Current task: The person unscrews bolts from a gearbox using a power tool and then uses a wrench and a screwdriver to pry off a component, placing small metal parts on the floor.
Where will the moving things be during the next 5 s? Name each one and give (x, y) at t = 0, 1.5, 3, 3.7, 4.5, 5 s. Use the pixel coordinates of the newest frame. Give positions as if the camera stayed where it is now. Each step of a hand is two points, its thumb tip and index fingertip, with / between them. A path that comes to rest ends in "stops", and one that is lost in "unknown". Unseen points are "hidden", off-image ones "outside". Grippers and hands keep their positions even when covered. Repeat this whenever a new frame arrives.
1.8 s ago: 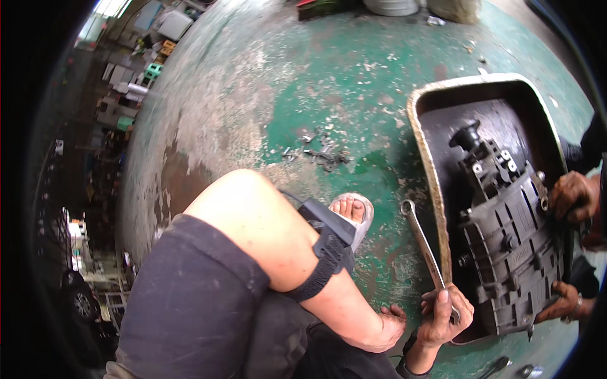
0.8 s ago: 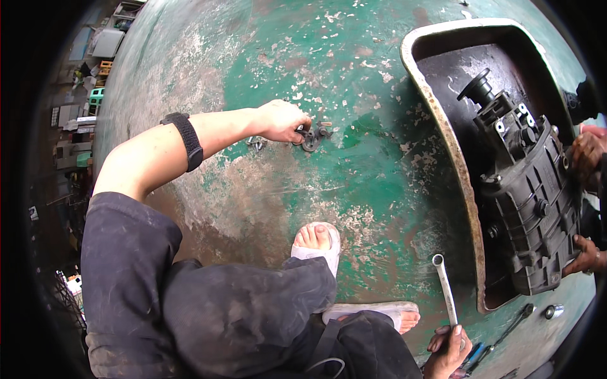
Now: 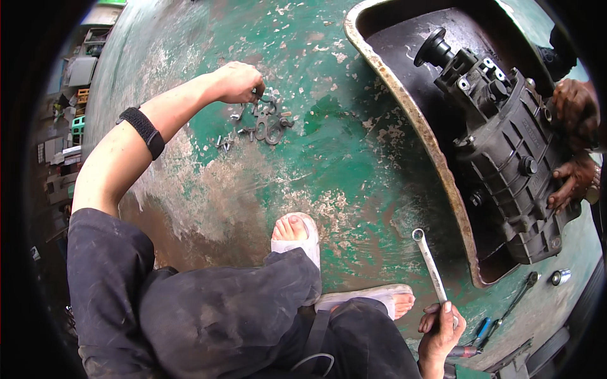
silver ring wrench: (434, 275) (427, 262) (482, 239) (495, 238) (466, 241) (496, 251)
small bent black metal bracket: (263, 99) (274, 82) (272, 83) (282, 87) (283, 84) (278, 82)
left hand: (252, 101)/(255, 95) (255, 90)/(261, 80) (260, 94)/(259, 84) (270, 95)/(273, 91) (276, 92)/(275, 86) (266, 101)/(273, 89)
right hand: (448, 304)/(434, 303) (435, 286)/(415, 294) (478, 280)/(458, 275) (501, 275)/(477, 250) (474, 269)/(459, 285) (488, 273)/(472, 254)

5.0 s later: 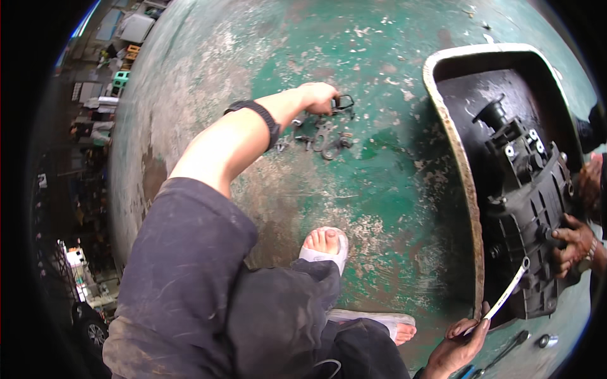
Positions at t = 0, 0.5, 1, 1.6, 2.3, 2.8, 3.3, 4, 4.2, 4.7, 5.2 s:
silver ring wrench: (501, 300) (494, 290) (475, 288) (470, 285) (462, 291) (494, 295) (501, 291) (436, 282) (428, 281) (427, 278) (412, 269)
left hand: (328, 115)/(336, 106) (313, 110)/(312, 104) (305, 104)/(306, 95) (312, 119)/(301, 115) (393, 170)/(377, 175) (339, 199)/(347, 182) (334, 203)/(343, 187) (338, 210)/(346, 194) (337, 212)/(346, 196) (341, 215)/(349, 198) (364, 223)/(378, 207)
right hand: (490, 318)/(480, 299) (474, 313)/(472, 296) (459, 308)/(452, 293) (452, 317)/(443, 296) (433, 321)/(430, 303) (464, 313)/(463, 297) (471, 311)/(474, 300) (414, 308)/(416, 299) (408, 308)/(412, 297) (405, 308)/(406, 297) (402, 306)/(407, 290)

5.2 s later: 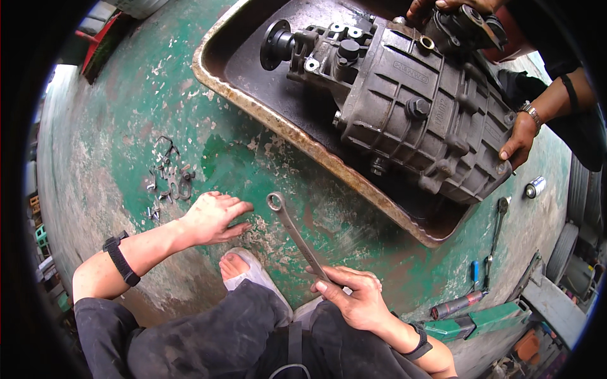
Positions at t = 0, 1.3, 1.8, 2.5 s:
silver ring wrench: (302, 245) (293, 258) stops
left hand: (245, 230)/(247, 208) (253, 243)/(258, 234) (252, 246)/(251, 238) (249, 240)/(255, 233)

